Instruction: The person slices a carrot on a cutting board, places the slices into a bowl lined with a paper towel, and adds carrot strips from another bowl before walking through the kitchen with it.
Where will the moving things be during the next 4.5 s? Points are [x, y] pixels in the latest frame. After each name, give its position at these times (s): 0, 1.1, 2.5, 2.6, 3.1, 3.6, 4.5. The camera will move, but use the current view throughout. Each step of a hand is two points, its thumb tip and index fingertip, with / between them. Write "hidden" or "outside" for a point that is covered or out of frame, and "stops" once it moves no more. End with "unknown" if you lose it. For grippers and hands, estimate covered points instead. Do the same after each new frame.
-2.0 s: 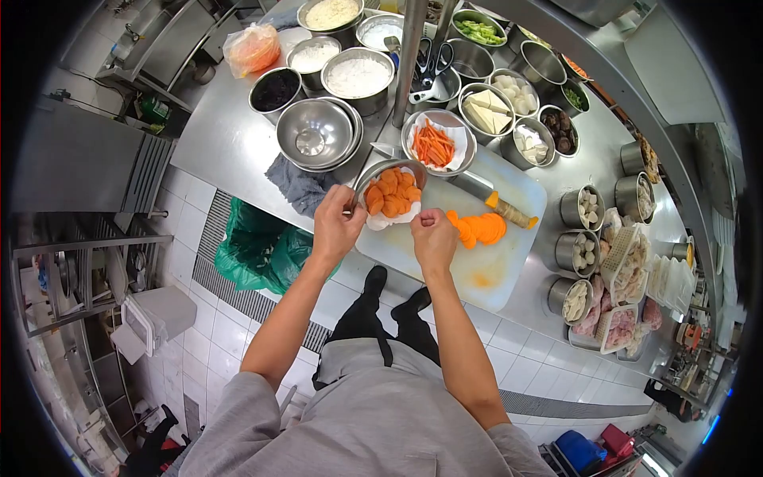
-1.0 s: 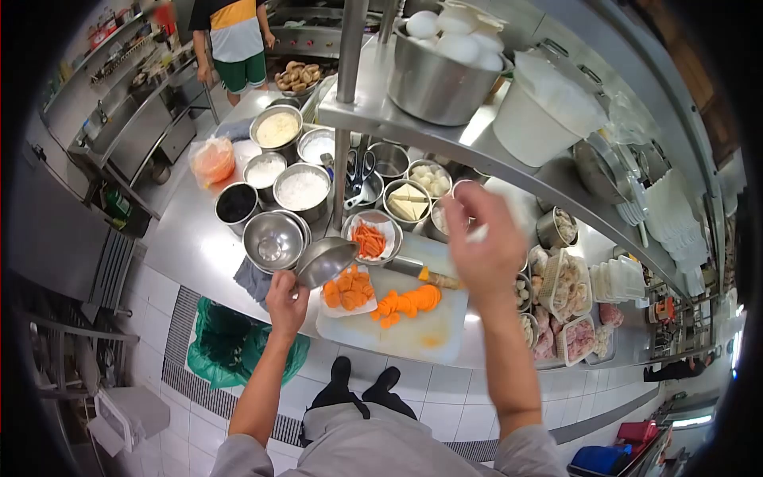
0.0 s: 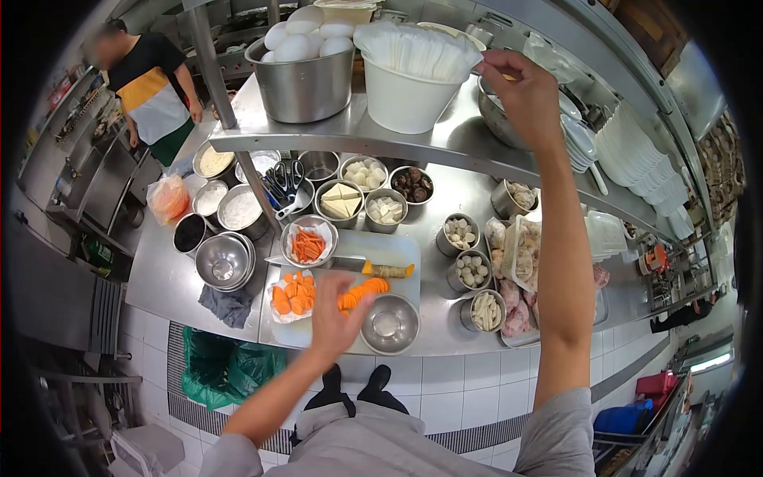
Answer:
white paper towel: hidden hidden [484, 68] [486, 66] [493, 72] [533, 81] [326, 221]
left hand: [372, 296]/[351, 282] [467, 83]/[469, 59] [457, 70]/[458, 52] [462, 68]/[463, 47] [468, 65]/[477, 36] [463, 68]/[476, 38] [321, 213]/[309, 197]
right hand: [479, 68]/[482, 59] [481, 86]/[493, 66] [511, 84]/[498, 69] [507, 87]/[497, 68] [509, 92]/[498, 78] [564, 120]/[557, 96] [459, 145]/[459, 125]

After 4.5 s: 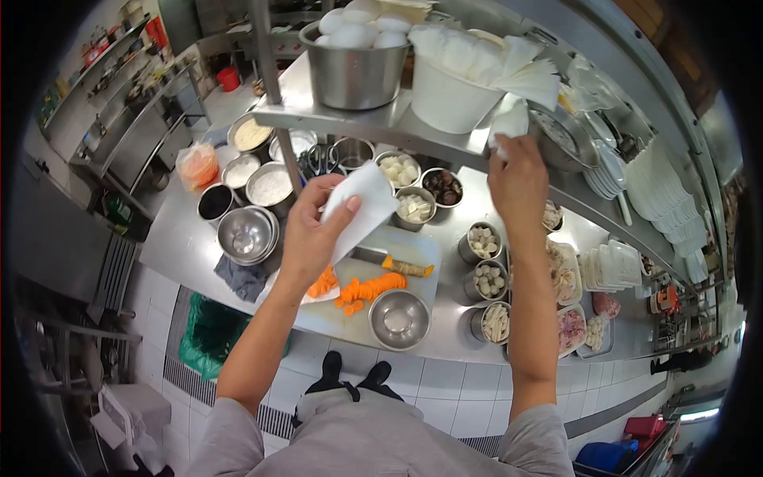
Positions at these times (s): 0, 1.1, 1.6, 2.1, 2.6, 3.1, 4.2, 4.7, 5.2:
small steel bowl for carrot slices: [399, 320] [399, 320] [399, 320] [399, 320] [399, 320] [399, 320] [410, 244] [387, 238] [387, 238]
bunch of freshly cut carrot slices: [371, 290] [371, 290] [371, 290] [371, 290] [371, 290] [371, 290] [371, 290] [385, 281] [391, 287]
white paper towel: [360, 207] [334, 267] [380, 281] [417, 296] [401, 318] [403, 314] [410, 244] [387, 239] [387, 239]
left hand: [358, 199]/[347, 182] [327, 277]/[318, 252] [367, 314]/[366, 295] [403, 317]/[404, 307] [376, 313]/[374, 302] [390, 325]/[391, 320] [348, 319]/[341, 300] [388, 303]/[374, 273] [393, 310]/[392, 282]
right hand: [498, 154]/[501, 135] outside [377, 305]/[376, 298] [416, 316]/[410, 310] [426, 317]/[433, 302] [408, 323]/[407, 321] [435, 251]/[439, 241] [418, 260]/[426, 256] [394, 304]/[396, 274]

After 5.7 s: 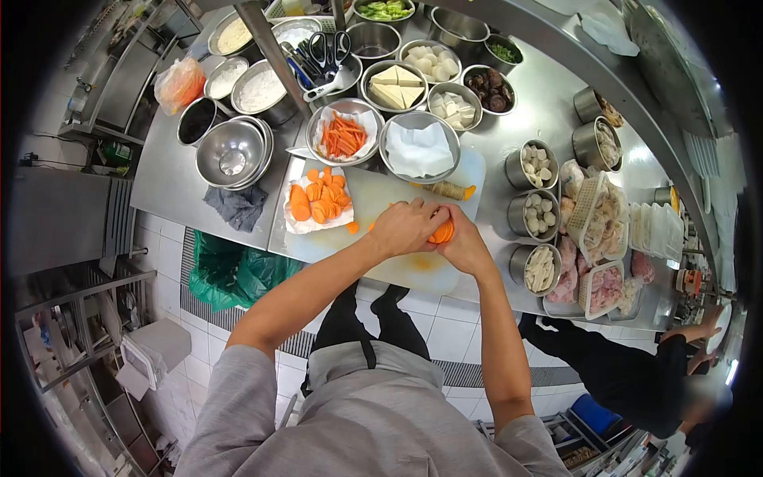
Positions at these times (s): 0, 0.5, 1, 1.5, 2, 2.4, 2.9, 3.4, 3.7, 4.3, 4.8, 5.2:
small steel bowl for carrot slices: [420, 148] [420, 148] [420, 148] [423, 151] [442, 191] [449, 258] [451, 257] [450, 256] [450, 255] [458, 250] [454, 249] [460, 247]
bunch of freshly cut carrot slices: [439, 228] [440, 150] [417, 151] [421, 149] [439, 186] [447, 253] [448, 251] [451, 254] [443, 253] [455, 245] stops
white paper towel: [418, 150] [418, 150] [418, 150] [416, 158] [430, 199] [438, 261] [438, 264] [442, 263] [436, 266] [443, 260] [445, 259] [451, 256]
left hand: [433, 244]/[442, 212] [439, 170]/[449, 135] [400, 182]/[382, 161] [403, 172]/[397, 175] [415, 215]/[411, 213] [421, 269]/[418, 268] [423, 262]/[415, 260] [423, 264]/[415, 263] [426, 263]/[418, 262] [429, 261]/[422, 260] [430, 260]/[422, 259] [421, 249]/[410, 226]
right hand: [432, 243]/[437, 208] [438, 165]/[440, 134] [438, 147]/[434, 123] [441, 150]/[441, 138] [466, 204]/[467, 191] [477, 265]/[482, 258] [459, 253]/[461, 243] [476, 250]/[476, 234] [452, 244]/[456, 236] [459, 282]/[463, 281] [469, 275]/[464, 266] [490, 253]/[499, 233]

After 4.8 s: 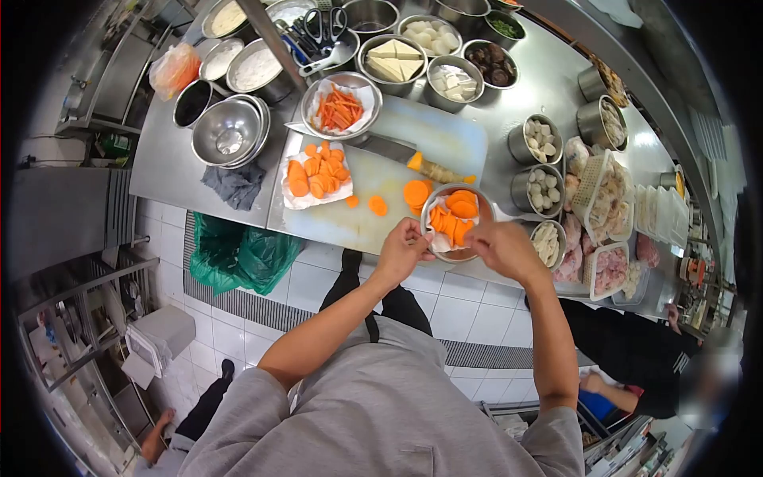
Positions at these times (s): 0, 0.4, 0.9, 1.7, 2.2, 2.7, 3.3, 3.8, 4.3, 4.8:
small steel bowl for carrot slices: [457, 223] [463, 221] [465, 293] [402, 295] [407, 313] [382, 289] [375, 287] [405, 287] [430, 300] [445, 288]
bunch of freshly cut carrot slices: [454, 217] [461, 217] [462, 286] [404, 286] [405, 307] [380, 284] [375, 280] [404, 282] [428, 292] [443, 282]
white paper towel: [447, 234] [453, 231] [457, 301] [412, 302] [402, 317] [376, 295] [384, 293] [395, 296] [416, 310] [429, 301]
left hand: [432, 234]/[424, 233] [422, 223]/[411, 199] [432, 213]/[435, 189] [393, 312]/[404, 296] [357, 222]/[369, 203] [382, 226]/[388, 209] [365, 291]/[366, 280] [380, 284]/[368, 281] [406, 294]/[397, 289] [421, 282]/[413, 280]
right hand: [471, 250]/[466, 240] [493, 227]/[503, 207] [484, 307]/[490, 294] [421, 311]/[429, 298] [432, 323]/[440, 310] [406, 301]/[412, 288] [397, 298]/[405, 286] [425, 310]/[442, 299] [441, 314]/[448, 304] [463, 306]/[470, 295]

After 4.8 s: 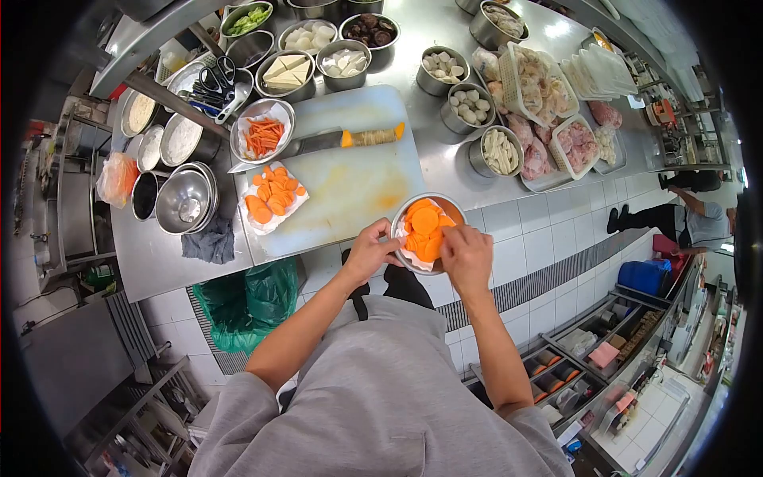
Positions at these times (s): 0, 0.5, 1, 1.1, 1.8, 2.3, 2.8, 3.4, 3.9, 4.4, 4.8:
small steel bowl for carrot slices: [428, 233] [425, 229] [425, 217] [422, 214] [379, 192] [382, 186] stops
bunch of freshly cut carrot slices: [426, 230] [422, 226] [424, 212] [420, 210] [378, 188] [390, 181] stops
left hand: [402, 238]/[394, 240] [398, 234]/[391, 237] [399, 221]/[394, 226] [395, 220]/[389, 224] [353, 203]/[347, 211] [240, 215]/[241, 215] [254, 187]/[253, 181] [252, 188]/[248, 179] [265, 186]/[263, 186] [260, 206]/[243, 193] [276, 229]/[246, 193]
right hand: [451, 239]/[450, 225] [430, 257]/[432, 239] [422, 246]/[426, 227] [418, 242]/[422, 219] [371, 222]/[360, 191] [303, 181]/[302, 170] [283, 173]/[284, 169] [291, 187]/[283, 171] [299, 198]/[281, 176] [286, 217]/[264, 187] [284, 216]/[259, 191]

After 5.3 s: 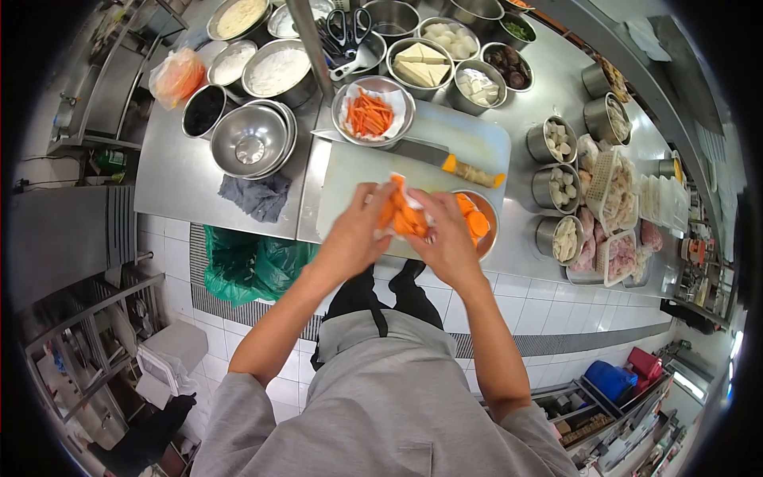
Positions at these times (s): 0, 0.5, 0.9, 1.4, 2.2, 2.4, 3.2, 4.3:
small steel bowl for carrot slices: [466, 224] [466, 224] [466, 224] [466, 224] [466, 224] [466, 224] [560, 136] [554, 95]
paper towel with a pile of carrot slices: [402, 211] [463, 229] [470, 228] [466, 229] [450, 234] [450, 234] [558, 137] [554, 95]
steel bowl of carrot strips: [373, 112] [373, 112] [373, 112] [373, 112] [373, 112] [373, 112] [374, 121] [381, 201]
left hand: [388, 236]/[395, 182] [459, 248]/[462, 203] [463, 256]/[473, 231] [465, 252]/[477, 228] [219, 297]/[213, 288] [295, 229]/[292, 218] [353, 149]/[344, 152] [381, 223]/[370, 217]
right hand: [412, 239]/[411, 193] [475, 240]/[482, 218] [489, 238]/[493, 233] [477, 209]/[468, 204] [278, 282]/[266, 273] [456, 241]/[455, 226] [587, 155]/[582, 155] [409, 218]/[407, 201]

